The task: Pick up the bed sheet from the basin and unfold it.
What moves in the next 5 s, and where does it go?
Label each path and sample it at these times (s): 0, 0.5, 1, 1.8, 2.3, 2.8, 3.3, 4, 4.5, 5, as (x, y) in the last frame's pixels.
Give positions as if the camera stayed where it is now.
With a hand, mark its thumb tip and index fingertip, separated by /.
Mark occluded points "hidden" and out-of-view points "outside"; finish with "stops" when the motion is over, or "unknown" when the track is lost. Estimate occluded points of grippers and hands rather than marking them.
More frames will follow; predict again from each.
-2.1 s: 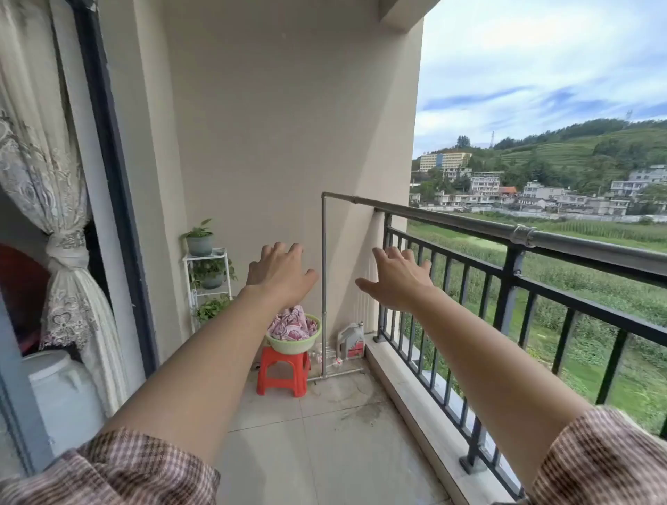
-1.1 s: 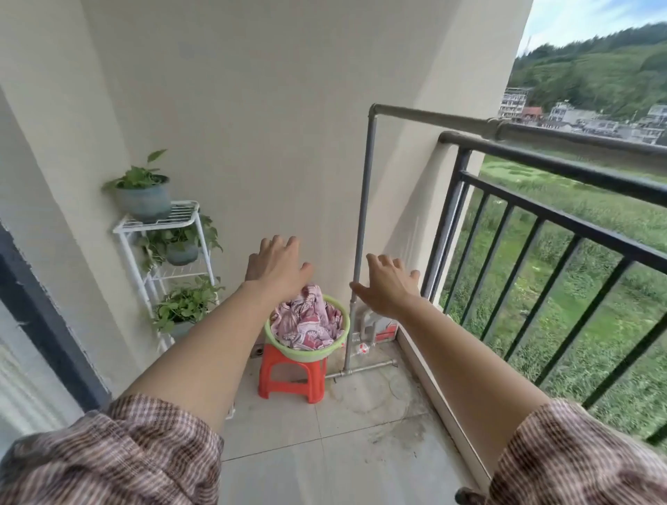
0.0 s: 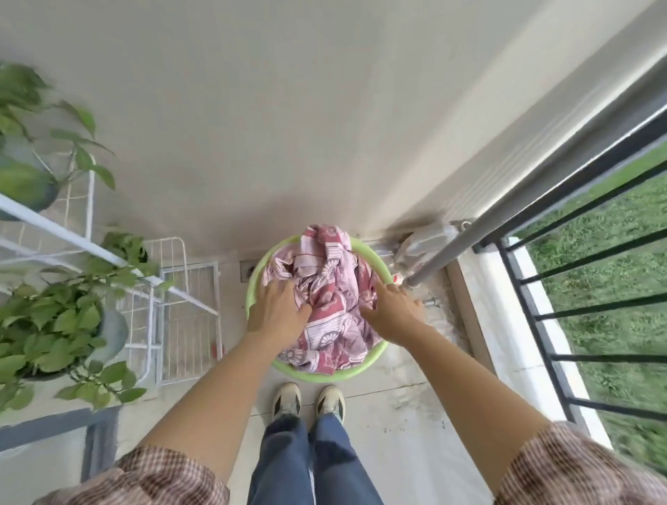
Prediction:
pink patterned bed sheet: (324, 297) (324, 297) (322, 285) (338, 293) (334, 289) (321, 293) (321, 240) (302, 235) (287, 226) (303, 236)
left hand: (306, 299)/(293, 279) (325, 363)/(335, 335) (321, 331)/(320, 322) (317, 295)/(318, 293) (328, 247)/(338, 268) (320, 202)/(341, 228) (264, 99)/(283, 161) (293, 49)/(322, 64) (142, 8)/(169, 85) (274, 56)/(268, 106)
right hand: (359, 303)/(373, 281) (372, 344)/(369, 314) (382, 305)/(381, 316) (385, 220)/(388, 231) (404, 305)/(392, 267) (348, 297)/(368, 270) outside (315, 271)/(326, 288) outside (340, 194)/(340, 192)

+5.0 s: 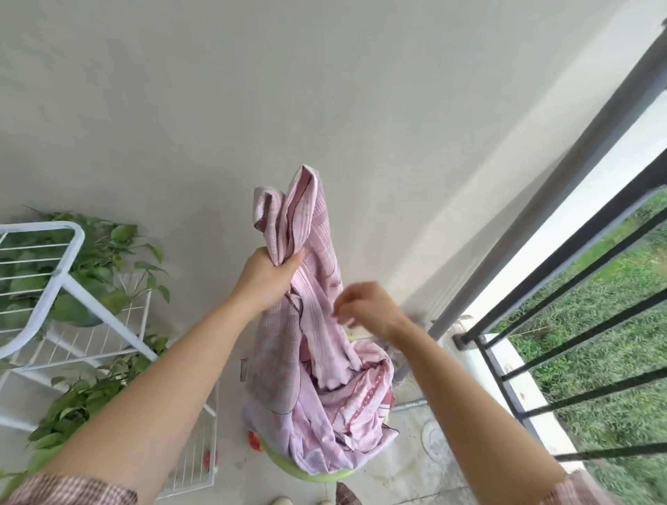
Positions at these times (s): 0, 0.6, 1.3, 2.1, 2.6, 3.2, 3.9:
pink patterned bed sheet: (311, 338) (303, 307) (307, 297) (311, 312) (316, 283) (321, 283) (299, 236)
left hand: (304, 246)/(297, 265) (288, 218)/(292, 237) (313, 194)/(312, 200) (320, 247)/(319, 238) (300, 290)/(284, 228) (282, 305)/(286, 294) outside
right hand: (337, 314)/(337, 313) (367, 170)/(362, 187) (324, 325)/(333, 339) (330, 204)/(323, 208) (329, 212)/(329, 213) (310, 193)/(338, 205) (449, 114)/(458, 120)

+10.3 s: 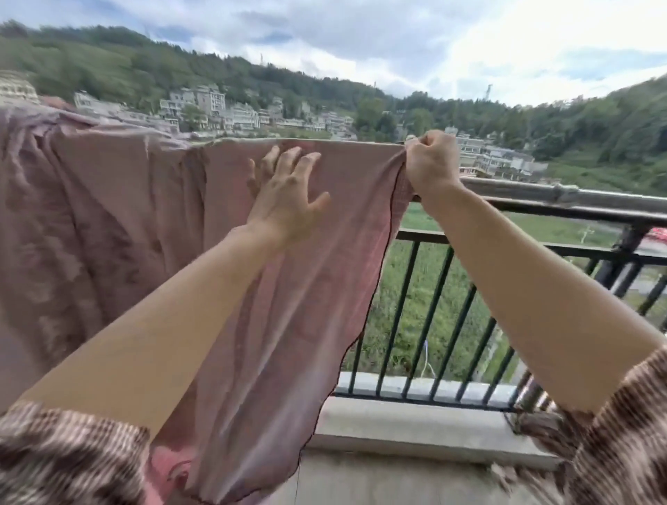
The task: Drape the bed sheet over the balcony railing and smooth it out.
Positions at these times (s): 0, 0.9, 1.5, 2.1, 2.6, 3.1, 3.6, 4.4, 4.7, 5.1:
pink patterned bed sheet: (198, 239) (345, 275) (522, 309) (583, 278) (617, 321) (637, 287) (666, 301) (573, 320) stops
left hand: (326, 189)/(315, 148) (443, 215)/(435, 203) (556, 163)/(555, 154) (596, 232)/(611, 216) (646, 191)/outside (640, 242)/(661, 257) outside (484, 283)/(472, 274) (362, 314)/(347, 303) (161, 242)/(149, 236)
right hand: (414, 139)/(410, 151) (433, 238)/(415, 211) (510, 186)/(487, 189) (579, 227)/(542, 212) (568, 206)/(568, 214) (613, 214)/(618, 220) (644, 249)/(659, 257) (547, 259)/(542, 262) (433, 266)/(425, 265) (259, 175)/(248, 171)

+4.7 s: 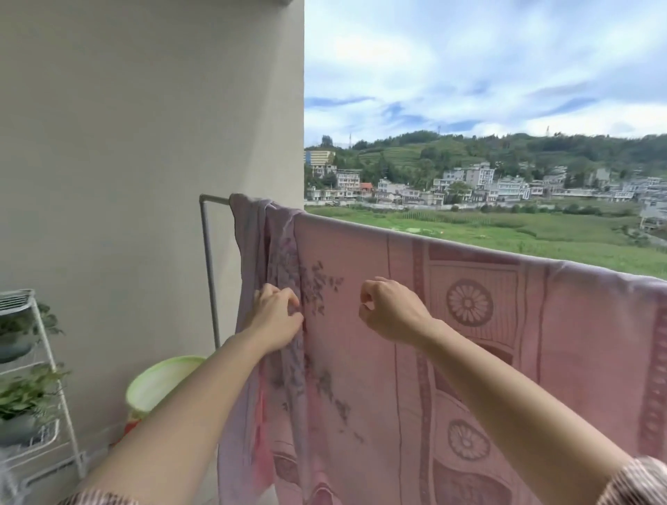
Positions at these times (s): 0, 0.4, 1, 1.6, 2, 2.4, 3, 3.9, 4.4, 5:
pink patterned bed sheet: (406, 370) (406, 370) (285, 255) (266, 259) (240, 229) (245, 254) (239, 252) (258, 254) (294, 283) (315, 243)
left hand: (296, 309)/(298, 303) (257, 252)/(258, 250) (247, 214)/(229, 220) (225, 179)/(217, 186) (204, 163)/(207, 171) (206, 193)/(209, 201) (195, 199)/(203, 202) (228, 191)/(229, 200) (247, 202)/(253, 198) (271, 154)/(276, 145)
right hand: (364, 301)/(366, 301) (304, 226)/(304, 224) (260, 195)/(268, 196) (255, 183)/(253, 187) (226, 173)/(233, 167) (223, 200)/(231, 201) (234, 183)/(224, 186) (230, 195)/(236, 200) (265, 209)/(273, 205) (292, 156)/(303, 146)

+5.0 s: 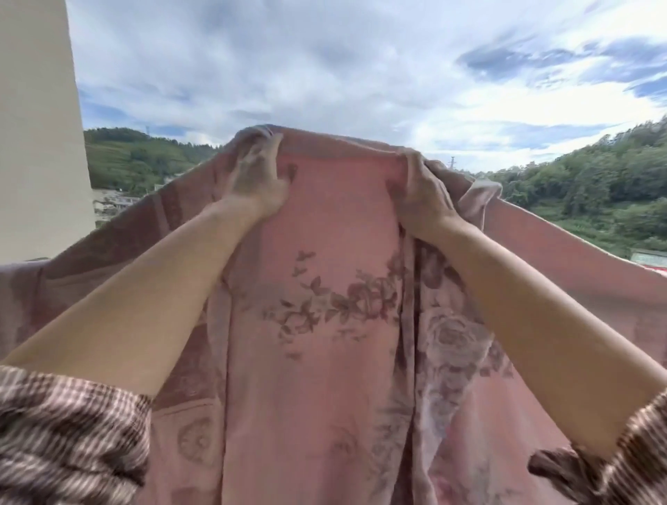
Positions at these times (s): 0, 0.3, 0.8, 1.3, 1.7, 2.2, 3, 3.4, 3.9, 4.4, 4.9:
pink patterned bed sheet: (344, 323) (348, 390) (515, 383) (515, 383) (515, 383) (515, 383) (517, 466) (564, 486) (650, 475) outside outside
left hand: (294, 165)/(282, 145) (314, 276)/(296, 294) (429, 264)/(415, 272) outside outside outside outside outside outside outside outside
right hand: (390, 178)/(400, 158) (377, 285)/(394, 302) (513, 268)/(502, 263) outside outside outside outside outside outside outside outside

